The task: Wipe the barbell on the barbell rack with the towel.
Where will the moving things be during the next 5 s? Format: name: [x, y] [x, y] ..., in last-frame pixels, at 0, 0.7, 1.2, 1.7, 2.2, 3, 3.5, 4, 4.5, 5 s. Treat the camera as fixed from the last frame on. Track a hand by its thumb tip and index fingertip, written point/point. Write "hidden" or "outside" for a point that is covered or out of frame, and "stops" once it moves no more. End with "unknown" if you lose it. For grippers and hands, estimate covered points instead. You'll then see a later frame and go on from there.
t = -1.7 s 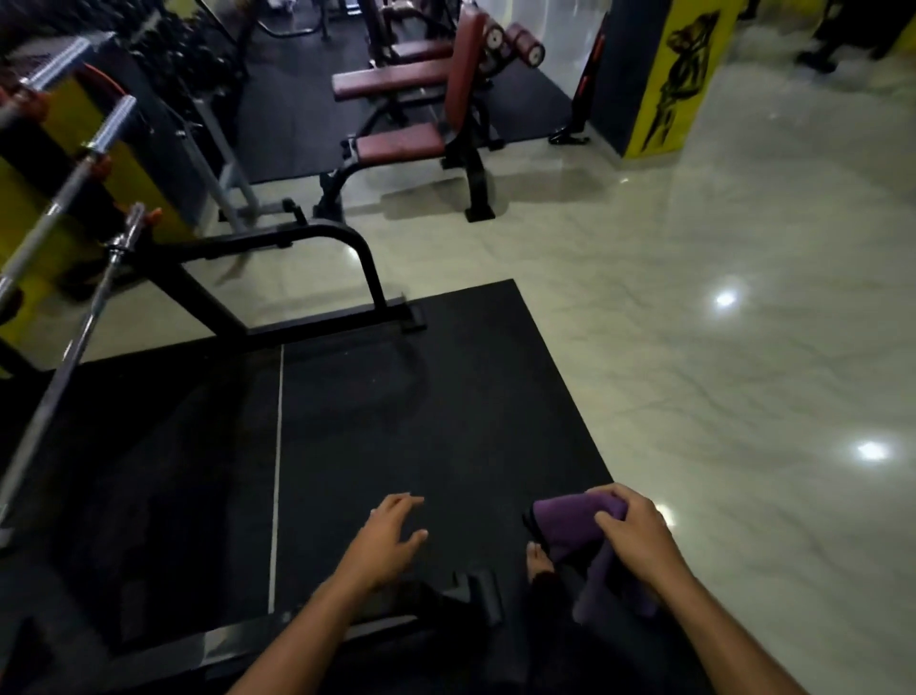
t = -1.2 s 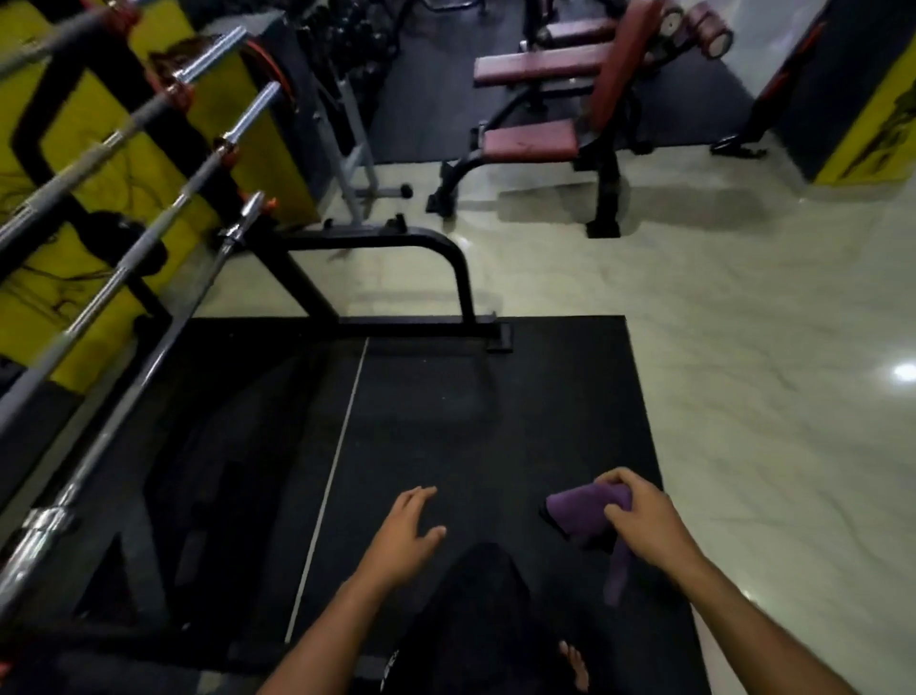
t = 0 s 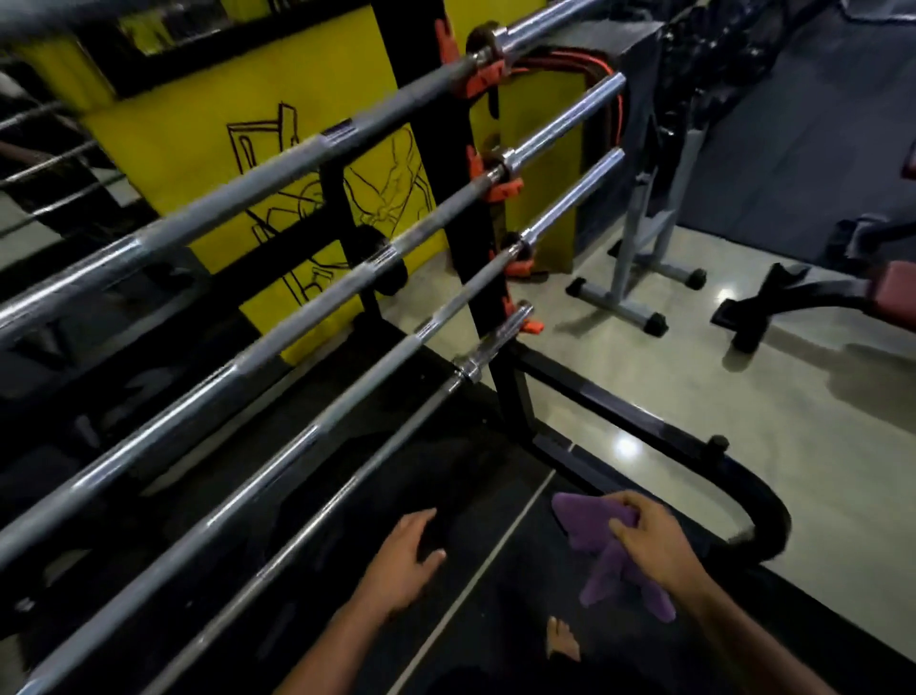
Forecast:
purple towel: [601, 542] [533, 309] [504, 321] [502, 320] [500, 318] [496, 364] [496, 376] [493, 370] [495, 392] [440, 387]
left hand: [441, 546]/[432, 504] [449, 328]/[449, 294] [443, 328]/[449, 298] [437, 329]/[447, 298] [438, 328]/[448, 298] [436, 328]/[445, 300] [436, 327]/[445, 300] [437, 324]/[445, 299] [382, 381]/[395, 345] [382, 379]/[393, 345]
right hand: [616, 521]/[599, 504] [543, 292]/[541, 285] [489, 332]/[490, 322] [494, 326]/[497, 317] [492, 327]/[493, 321] [512, 344]/[494, 340] [510, 346]/[491, 343] [498, 347]/[497, 351] [446, 366]/[459, 353] [478, 382]/[459, 373]

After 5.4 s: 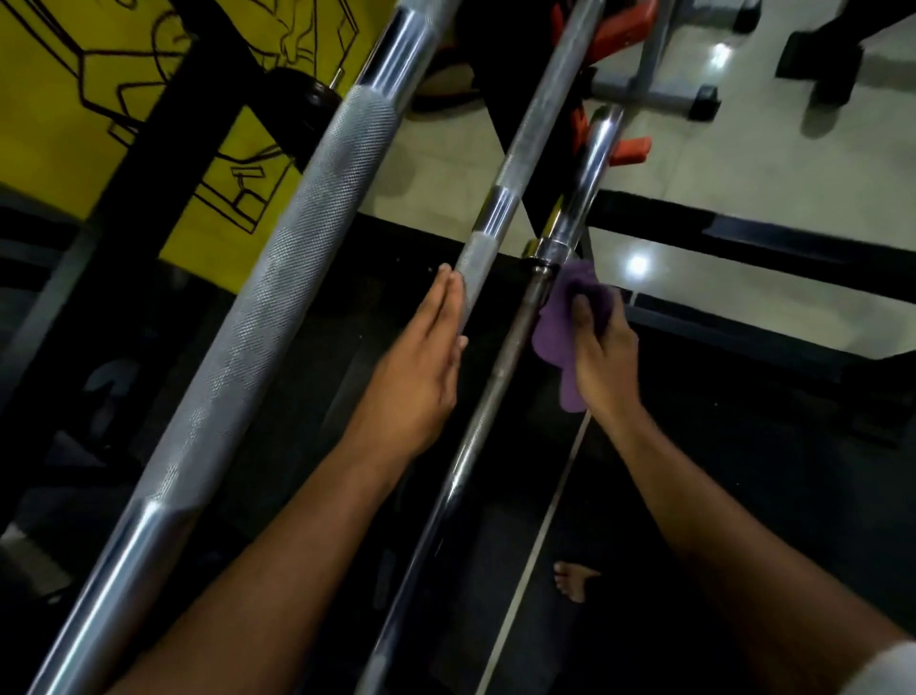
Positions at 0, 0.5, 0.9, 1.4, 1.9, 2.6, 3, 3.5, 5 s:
purple towel: [564, 327] [553, 332] [515, 310] [537, 323] [534, 347] [564, 391] [485, 386] [476, 430] [528, 540]
left hand: [462, 337]/[457, 268] [461, 336]/[454, 270] [460, 336]/[454, 271] [460, 338]/[454, 272] [459, 339]/[453, 272] [434, 365]/[428, 305] [368, 549]/[362, 479] [364, 550]/[358, 484] [332, 588]/[321, 520]
right hand: [563, 302]/[558, 285] [481, 379]/[491, 355] [497, 332]/[506, 309] [559, 295]/[528, 291] [562, 295]/[518, 307] [575, 327]/[560, 332] [468, 396]/[486, 373] [461, 440]/[466, 411] [519, 477]/[511, 464]

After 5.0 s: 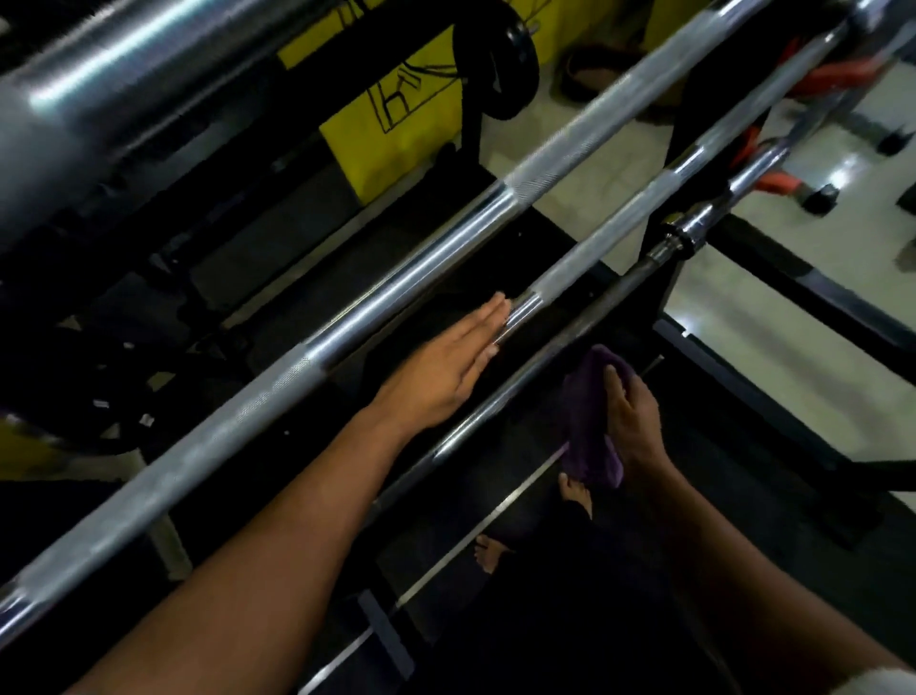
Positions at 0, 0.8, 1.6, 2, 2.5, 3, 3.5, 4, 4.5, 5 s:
purple towel: [590, 416] [471, 407] [500, 439] [497, 394] [461, 454] [474, 482] [526, 385] [467, 439] [524, 395] [430, 545]
left hand: [479, 355]/[492, 307] [378, 447]/[412, 400] [375, 450]/[399, 401] [373, 461]/[389, 409] [377, 455]/[391, 402] [375, 453]/[394, 406] [373, 461]/[392, 412] [370, 459]/[389, 411] [371, 461]/[390, 414] [361, 469]/[378, 428]
right hand: [609, 364]/[598, 360] [466, 422]/[475, 399] [507, 400]/[499, 400] [491, 421]/[481, 398] [439, 427]/[451, 425] [521, 453]/[509, 444] [583, 368]/[546, 357] [517, 412]/[474, 404] [564, 366]/[525, 361] [461, 480]/[441, 488]

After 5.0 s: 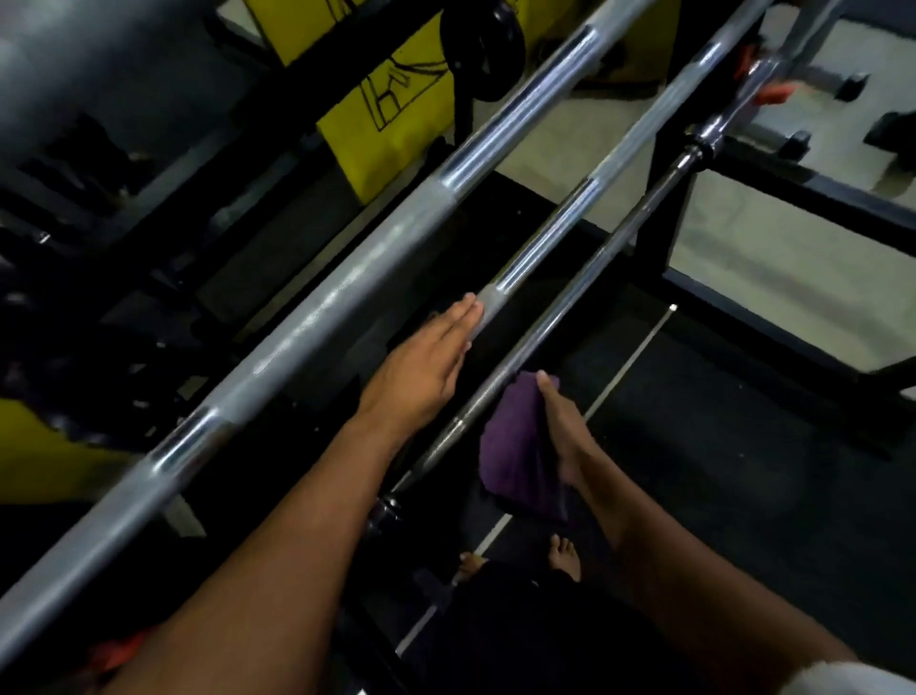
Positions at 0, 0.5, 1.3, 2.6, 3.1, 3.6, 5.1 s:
purple towel: [521, 444] [548, 443] [403, 467] hidden hidden [465, 483] [456, 542]
left hand: [462, 353]/[475, 309] [379, 553]/[359, 504] [361, 557]/[356, 504] unknown
right hand: [544, 374]/[520, 394] [554, 397]/[551, 388] [395, 487]/[404, 457] unknown

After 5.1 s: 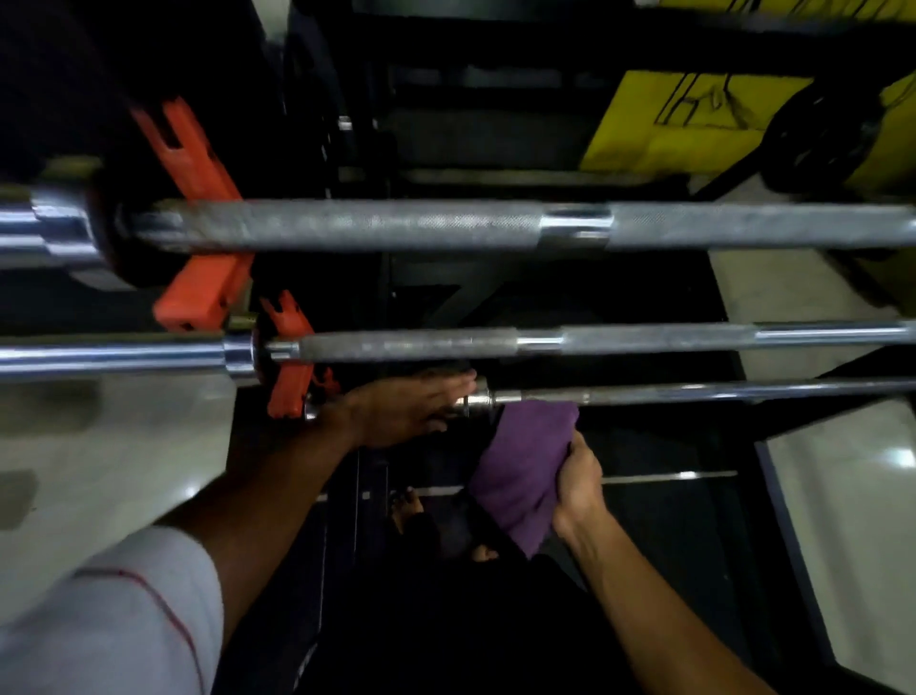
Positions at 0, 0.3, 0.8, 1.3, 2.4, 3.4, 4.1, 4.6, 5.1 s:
purple towel: [524, 470] [550, 495] outside outside outside outside [302, 669] [419, 394] [406, 409]
left hand: [446, 419]/[472, 374] [428, 478]/[426, 421] outside outside outside outside [140, 463]/[222, 410] [281, 391]/[326, 364] [282, 387]/[325, 359]
right hand: [558, 422]/[524, 420] [592, 419]/[544, 435] outside outside outside outside [367, 641]/[364, 624] [417, 399]/[439, 383] [430, 378]/[451, 367]

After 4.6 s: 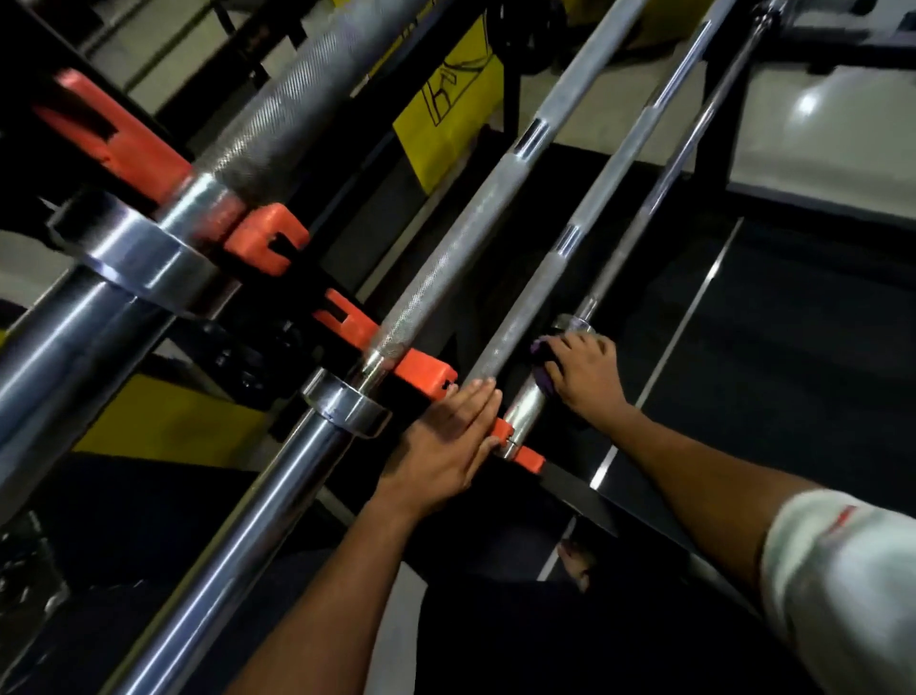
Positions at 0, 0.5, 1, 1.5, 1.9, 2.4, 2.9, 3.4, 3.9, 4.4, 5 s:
purple towel: [544, 364] [550, 378] [569, 368] [575, 351] [580, 346] [554, 407] [601, 294] [597, 297] [604, 301] [587, 328] [571, 386]
left hand: [491, 429]/[492, 387] [488, 428]/[488, 386] [482, 419]/[483, 380] [482, 421]/[484, 383] [482, 421]/[482, 382] [484, 422]/[484, 377] [524, 332]/[518, 285] [520, 338]/[522, 289] [520, 338]/[522, 288] [518, 341]/[525, 284] [524, 333]/[525, 285]
right hand: [548, 365]/[546, 345] [539, 346]/[541, 326] [513, 408]/[506, 386] [509, 389]/[520, 383] [515, 369]/[522, 360] [541, 425]/[521, 401] [536, 320]/[532, 312] [549, 336]/[550, 328] [559, 333]/[554, 319] [596, 314]/[575, 312] [586, 353]/[564, 353]

